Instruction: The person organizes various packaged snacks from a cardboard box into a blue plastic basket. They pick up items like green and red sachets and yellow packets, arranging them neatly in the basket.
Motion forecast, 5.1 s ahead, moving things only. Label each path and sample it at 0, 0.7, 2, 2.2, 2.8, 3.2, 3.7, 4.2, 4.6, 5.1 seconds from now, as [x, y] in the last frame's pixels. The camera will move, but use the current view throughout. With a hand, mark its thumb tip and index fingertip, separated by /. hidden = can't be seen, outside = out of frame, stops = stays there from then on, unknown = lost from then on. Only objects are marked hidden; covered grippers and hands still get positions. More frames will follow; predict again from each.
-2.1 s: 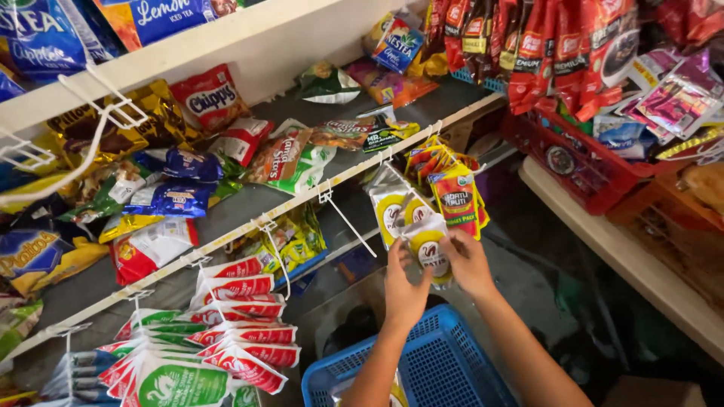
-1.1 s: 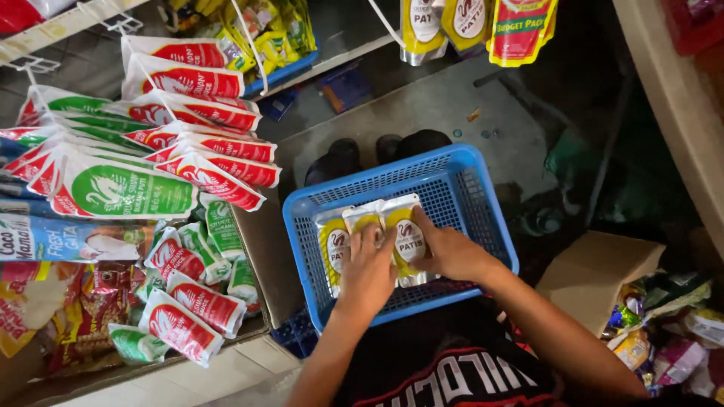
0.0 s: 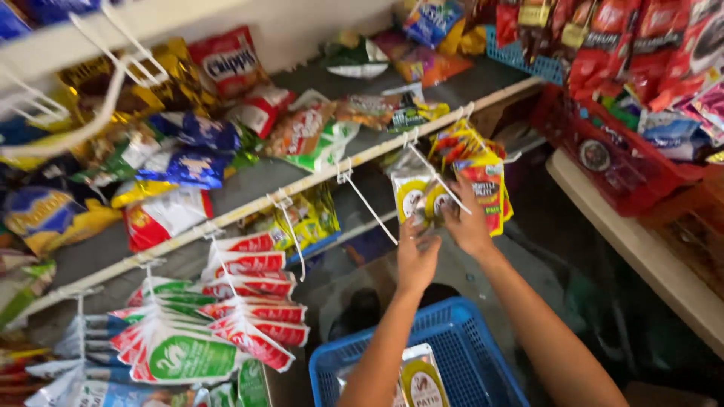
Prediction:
yellow Patis pouch: [442, 206] [477, 279] [430, 370] [428, 368] [422, 374] [423, 367] [438, 385] stops
yellow Patis pouch: [412, 199] [412, 199] [412, 199] [412, 199] [412, 199] [412, 199] [414, 205] [447, 239] [465, 280] [449, 352]
left hand: [440, 240]/[418, 218] [464, 277]/[455, 271] [426, 405]/[409, 335] outside/[411, 333] [414, 390]/[407, 330] [414, 381]/[406, 335] [406, 231]/[386, 209] [436, 251]/[427, 236] [452, 294]/[435, 266] [438, 365]/[433, 333]
right hand: [443, 206]/[456, 173] [489, 262]/[485, 258] [425, 395]/[424, 333] [435, 398]/[419, 332] [435, 399]/[411, 346] [431, 386]/[408, 338] [430, 219]/[440, 195] [460, 235]/[462, 230] [479, 278]/[478, 262] [453, 394]/[446, 346]

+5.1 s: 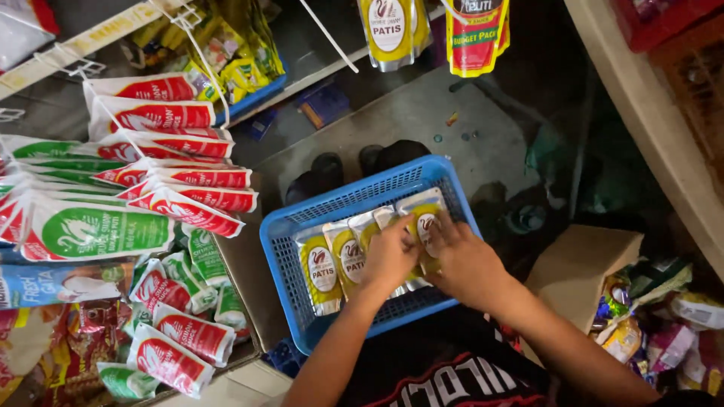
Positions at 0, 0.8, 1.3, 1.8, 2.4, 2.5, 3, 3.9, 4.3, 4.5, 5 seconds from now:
yellow Patis pouch: [428, 230] [442, 255] stops
yellow Patis pouch: [387, 25] [387, 25] [425, 19] [460, 73] [438, 207] [403, 235] [386, 211] [397, 212] [418, 220] stops
yellow Patis pouch: hidden hidden hidden [406, 18] [406, 18] [406, 18] [406, 18] [406, 18] [406, 18] [424, 28] [457, 71]
left hand: [417, 245]/[415, 213] [429, 255]/[429, 224] [418, 72]/[378, 32] [442, 112]/[420, 78] [425, 220]/[402, 183] [401, 236]/[372, 193] [375, 234]/[366, 195] [385, 236]/[385, 212] [429, 102]/[402, 63] [431, 59]/[384, 27] [449, 81]/[429, 65]
right hand: [430, 273]/[429, 228] [432, 246]/[434, 227] [439, 64]/[446, 35] [464, 82]/[467, 73] [450, 181]/[442, 173] [409, 217]/[401, 212] [406, 227]/[396, 210] [412, 234]/[408, 206] [452, 81]/[464, 41] [449, 44]/outside [476, 60]/[477, 55]

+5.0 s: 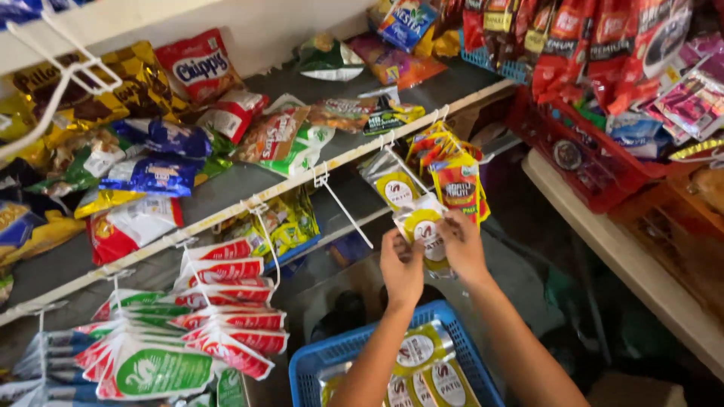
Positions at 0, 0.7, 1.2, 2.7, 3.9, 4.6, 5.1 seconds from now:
yellow Patis pouch: [427, 232] [361, 357] [344, 367] [379, 381] hidden hidden hidden
yellow Patis pouch: [396, 189] [396, 189] [396, 189] [411, 208] [303, 401] [306, 377] [335, 354]
left hand: [419, 240]/[404, 230] [333, 363]/[331, 350] [318, 395]/[310, 374] [411, 225]/[388, 204] outside/[277, 405] outside/[323, 381] [362, 384]/[330, 346]
right hand: [439, 224]/[439, 221] [358, 338]/[354, 325] [370, 385]/[357, 370] [426, 202]/[426, 200] outside/[322, 381] [357, 399]/[331, 373] [385, 264]/[384, 243]

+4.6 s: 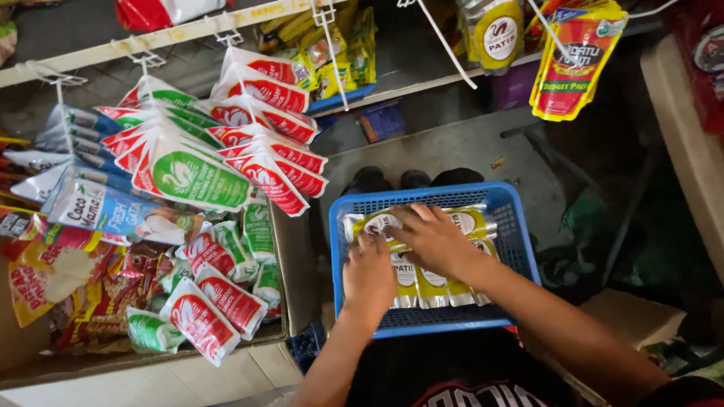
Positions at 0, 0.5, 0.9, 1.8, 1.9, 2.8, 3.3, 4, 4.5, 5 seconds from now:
yellow Patis pouch: [379, 227] [407, 216] [392, 225] stops
yellow Patis pouch: [498, 35] [498, 35] [505, 61] [559, 138] [553, 161] [465, 220] [471, 217] [486, 227] stops
yellow Patis pouch: hidden hidden hidden [535, 13] [535, 13] [535, 13] [535, 13] [557, 17] [594, 97] [500, 206]
left hand: [388, 268]/[375, 237] [411, 248]/[385, 207] [495, 162]/[485, 151] [574, 168]/[553, 102] [551, 176]/[535, 132] [448, 254]/[446, 213] [457, 243]/[451, 204] [528, 59]/[499, 26] [551, 98]/[539, 94] [465, 186]/[460, 177]
right hand: [407, 259]/[388, 231] [473, 134]/[479, 109] [543, 50]/[577, 17] [603, 108]/[594, 109] [601, 125]/[590, 129] [471, 248]/[465, 214] [474, 238]/[477, 204] [528, 48]/[561, 12] [556, 99]/[559, 86] [493, 211]/[493, 180]

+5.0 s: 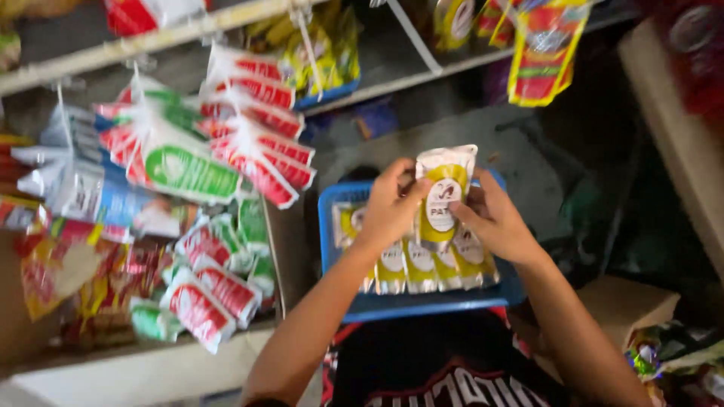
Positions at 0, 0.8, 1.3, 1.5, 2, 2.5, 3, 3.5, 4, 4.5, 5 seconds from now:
yellow Patis pouch: [442, 198] [347, 249] [361, 258] [359, 253] [389, 240] [398, 240] [408, 240] [418, 239] stops
yellow Patis pouch: [455, 20] [455, 20] [455, 20] [455, 20] [455, 20] [481, 35] [505, 26] [533, 175] [406, 280] [369, 284] [418, 289]
left hand: [427, 182]/[423, 174] [357, 278]/[352, 229] [356, 286]/[365, 264] [355, 276]/[363, 261] [402, 230]/[398, 211] [494, 51]/[476, 34] [519, 42]/[511, 39] [518, 157]/[516, 156] [380, 270]/[376, 238] [362, 297]/[355, 283] [446, 173]/[442, 157]
right hand: [454, 205]/[454, 175] [369, 275]/[378, 214] [383, 253]/[370, 244] [394, 270]/[387, 258] [419, 206]/[411, 188] [496, 29]/[509, 7] [524, 45]/[525, 38] [537, 168]/[528, 171] [398, 261]/[389, 245] [365, 278]/[359, 263] [481, 122]/[484, 99]

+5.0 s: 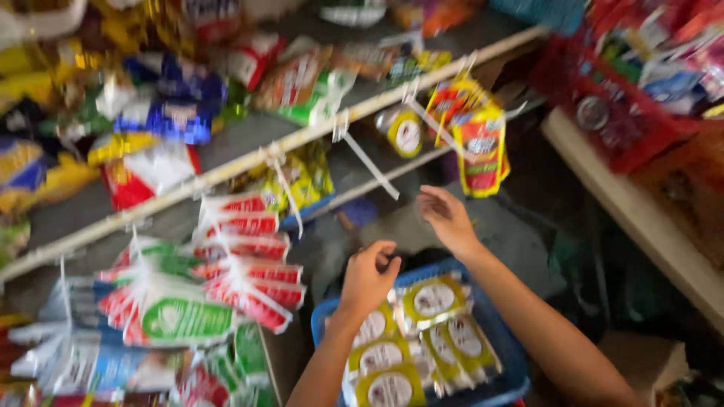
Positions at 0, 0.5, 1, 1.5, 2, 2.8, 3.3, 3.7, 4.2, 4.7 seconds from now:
yellow Patis pouch: [405, 133] [403, 143] [446, 197] [447, 269] [429, 321] [444, 320] [446, 322] stops
yellow Patis pouch: hidden hidden [399, 132] [399, 132] [399, 132] [399, 132] [399, 132] [413, 144] [407, 141] [410, 148]
left hand: [399, 263]/[393, 249] [415, 158]/[380, 138] [436, 191]/[426, 184] [430, 277]/[422, 269] [420, 351]/[414, 327] [430, 328]/[419, 309] [402, 159]/[379, 137] [404, 144]/[398, 146] [395, 146]/[391, 143] [403, 158]/[398, 154]
right hand: [422, 212]/[420, 193] [410, 138]/[422, 117] [449, 177]/[446, 175] [454, 250]/[450, 259] [422, 319]/[423, 297] [444, 310]/[435, 282] [413, 150]/[418, 122] [418, 127]/[417, 122] [411, 118]/[404, 118] [425, 120]/[421, 133]

